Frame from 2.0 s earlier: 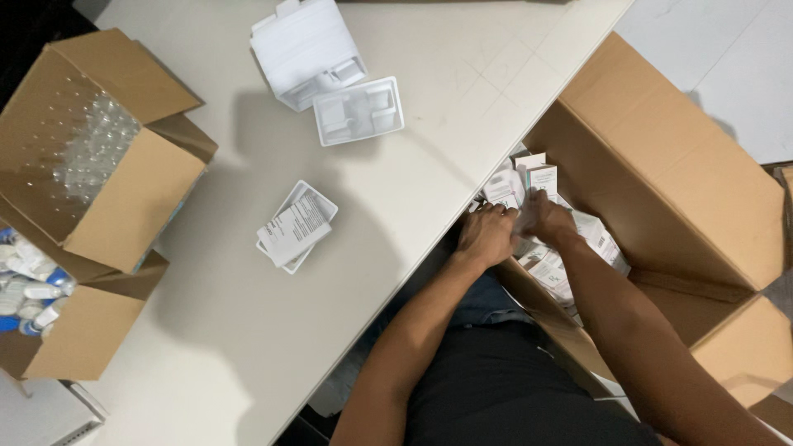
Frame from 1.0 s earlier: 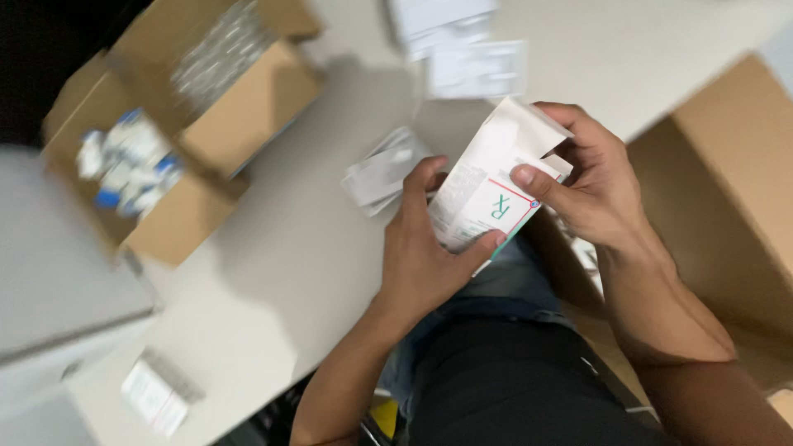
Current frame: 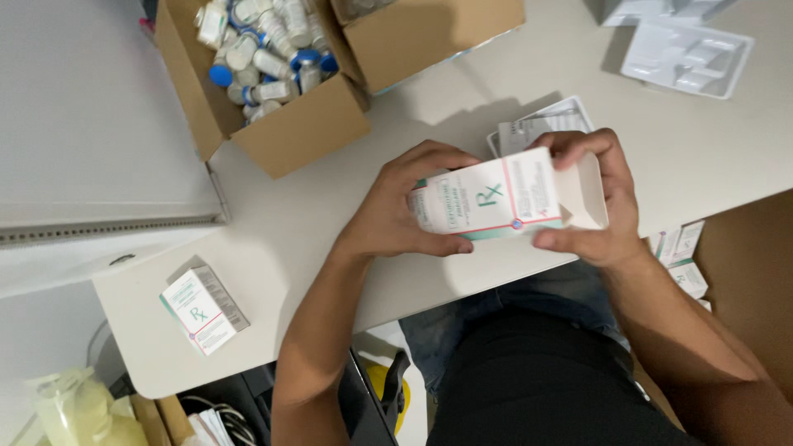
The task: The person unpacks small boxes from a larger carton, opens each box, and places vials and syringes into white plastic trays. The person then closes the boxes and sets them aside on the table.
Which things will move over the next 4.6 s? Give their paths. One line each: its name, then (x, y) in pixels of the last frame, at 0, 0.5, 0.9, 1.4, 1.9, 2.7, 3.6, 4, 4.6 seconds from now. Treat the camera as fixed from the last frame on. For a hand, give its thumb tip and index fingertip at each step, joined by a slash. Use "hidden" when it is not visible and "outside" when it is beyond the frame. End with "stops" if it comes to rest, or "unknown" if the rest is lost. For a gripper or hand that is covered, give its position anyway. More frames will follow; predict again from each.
white Rx medicine carton: (496, 197) (494, 202) (514, 193) (517, 192) (516, 200) (540, 169) (431, 194) (424, 177) (434, 186)
white plastic tray: (540, 129) (540, 129) (540, 129) (540, 129) (540, 129) (540, 129) (540, 129) (548, 141) (525, 176)
folded printed leaflet: (538, 133) (538, 133) (538, 133) (538, 133) (538, 133) (538, 133) (538, 133) (546, 139) (526, 171)
left hand: (466, 251)/(475, 164) (465, 255)/(478, 170) (489, 251)/(497, 164) (496, 247)/(499, 162) (498, 251)/(494, 175) (496, 217)/(470, 137) (464, 243)/(452, 168) (476, 227)/(466, 144) (490, 229)/(472, 151)
right hand: (538, 237)/(563, 161) (570, 223)/(563, 163) (603, 205)/(569, 143) (577, 191)/(594, 139) (541, 221)/(567, 142) (560, 199)/(606, 138) (527, 194)/(535, 180) (534, 180)/(516, 145) (516, 217)/(495, 182)

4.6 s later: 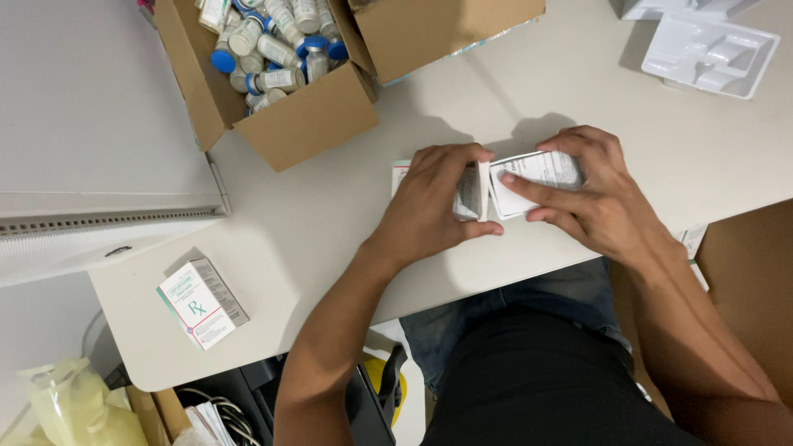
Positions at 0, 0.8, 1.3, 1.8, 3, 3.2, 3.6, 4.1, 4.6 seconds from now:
white Rx medicine carton: (444, 190) (448, 191) (457, 192) (517, 212) (506, 202) (508, 203) (505, 189) (470, 193) (305, 293)
white plastic tray: (538, 182) (517, 182) hidden hidden hidden hidden hidden hidden hidden
folded printed leaflet: (539, 177) (521, 177) hidden hidden hidden hidden hidden hidden hidden
left hand: (499, 237)/(486, 156) (508, 229)/(497, 156) (518, 233)/(504, 154) (522, 259)/(507, 153) (506, 233)/(510, 160) (506, 232)/(512, 161) (511, 221)/(501, 150) (477, 226)/(492, 161) (360, 302)/(277, 258)
right hand: (526, 224)/(507, 189) (509, 198)/(515, 173) (543, 189)/(548, 156) (538, 235)/(535, 165) (563, 182)/(558, 153) (564, 184)/(557, 161) (524, 216)/(534, 176) (496, 204)/(498, 175) (337, 293)/(317, 244)

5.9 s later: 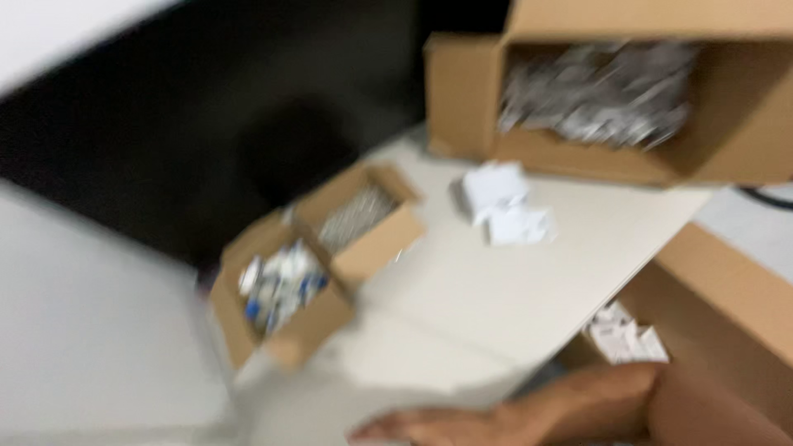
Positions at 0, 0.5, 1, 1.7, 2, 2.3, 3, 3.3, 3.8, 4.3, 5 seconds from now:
white Rx medicine carton: hidden hidden hidden hidden hidden hidden (590, 243) (547, 240) (529, 248) (519, 247) (499, 266)

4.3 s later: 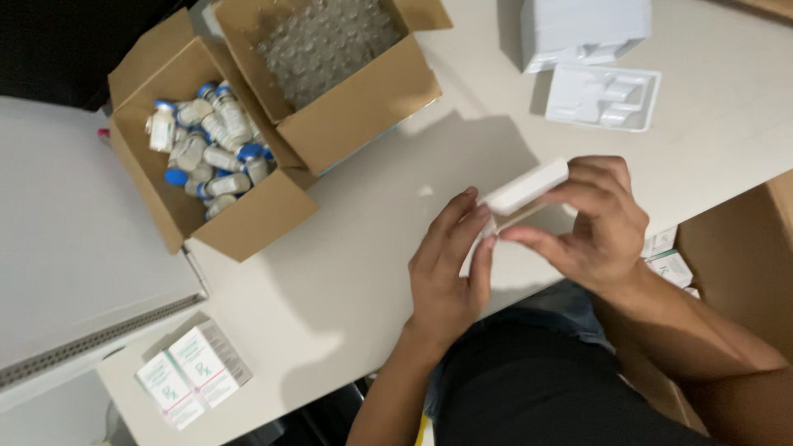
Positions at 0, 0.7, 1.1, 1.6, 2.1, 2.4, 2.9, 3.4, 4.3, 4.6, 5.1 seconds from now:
white Rx medicine carton: (518, 198) (481, 217) (471, 219) (465, 215) (468, 217) (473, 225) (466, 218) (466, 205) (441, 221) (427, 225) (397, 217)
white plastic tray: (602, 97) (602, 97) (602, 97) (602, 97) (602, 97) (602, 97) (602, 97) (602, 97) (602, 97) (602, 97) (501, 198)
left hand: (490, 233)/(482, 205) (463, 235)/(450, 234) (464, 241)/(453, 216) (457, 233)/(450, 211) (456, 229)/(449, 221) (459, 231)/(450, 220) (447, 225)/(444, 208) (492, 229)/(419, 163) (499, 250)/(471, 179) (498, 241)/(450, 187) (495, 229)/(448, 170)
right hand: (504, 239)/(545, 185) (506, 228)/(515, 208) (504, 222)/(512, 205) (501, 218)/(507, 207) (494, 227)/(505, 218) (499, 222)/(477, 193) (515, 237)/(484, 167) (520, 210)/(515, 155) (485, 210)/(489, 182) (524, 185)/(523, 168) (532, 229)/(518, 167)

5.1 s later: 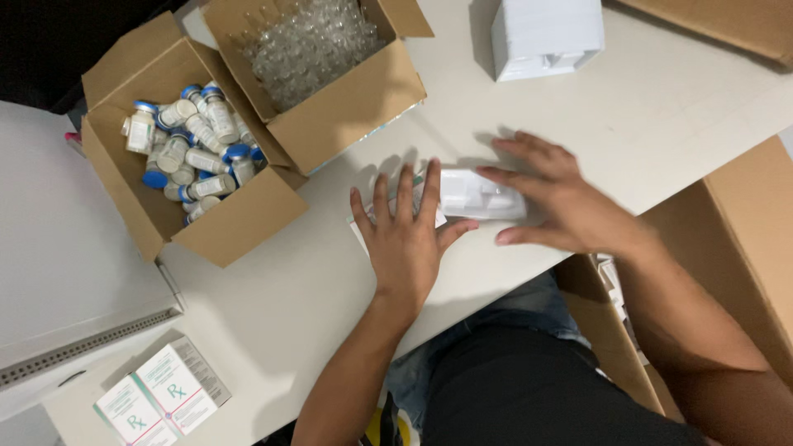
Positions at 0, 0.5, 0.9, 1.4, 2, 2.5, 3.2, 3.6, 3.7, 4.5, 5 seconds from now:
white plastic tray: (481, 195) (481, 197) (477, 192) (453, 188) stops
folded printed leaflet: hidden hidden hidden (492, 177) (497, 152) (374, 173) (360, 161) (361, 158) (350, 151) (413, 169) (411, 170)
clear glass ampoule: hidden hidden hidden hidden hidden hidden hidden (390, 50) (425, 105) (483, 167) (478, 166)
left hand: (474, 226)/(429, 166) (479, 229)/(448, 184) (488, 231)/(441, 207) (484, 219)/(443, 183) (485, 215)/(424, 162) (378, 189)/(356, 172) (364, 180)/(337, 164) (363, 179)/(350, 155) (362, 177)/(360, 160) (473, 227)/(433, 173) (468, 215)/(431, 172)

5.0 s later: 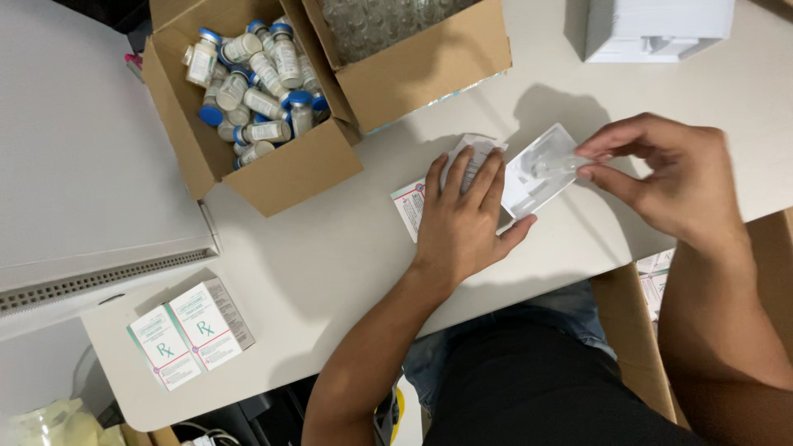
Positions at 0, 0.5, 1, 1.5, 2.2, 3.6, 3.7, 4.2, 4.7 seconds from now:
clear glass ampoule: (554, 167) (540, 193) (541, 188) (548, 195) stops
blue-capped glass vial: hidden hidden hidden hidden (370, 24) (549, 169) stops
right hand: (583, 171)/(587, 146) (543, 210)/(543, 195) (573, 199)/(560, 190) (409, 108)/(398, 99) (384, 49)/(407, 25) (562, 180)/(552, 160) (560, 178)/(554, 163) (565, 178)/(565, 155) (567, 177)/(567, 155)

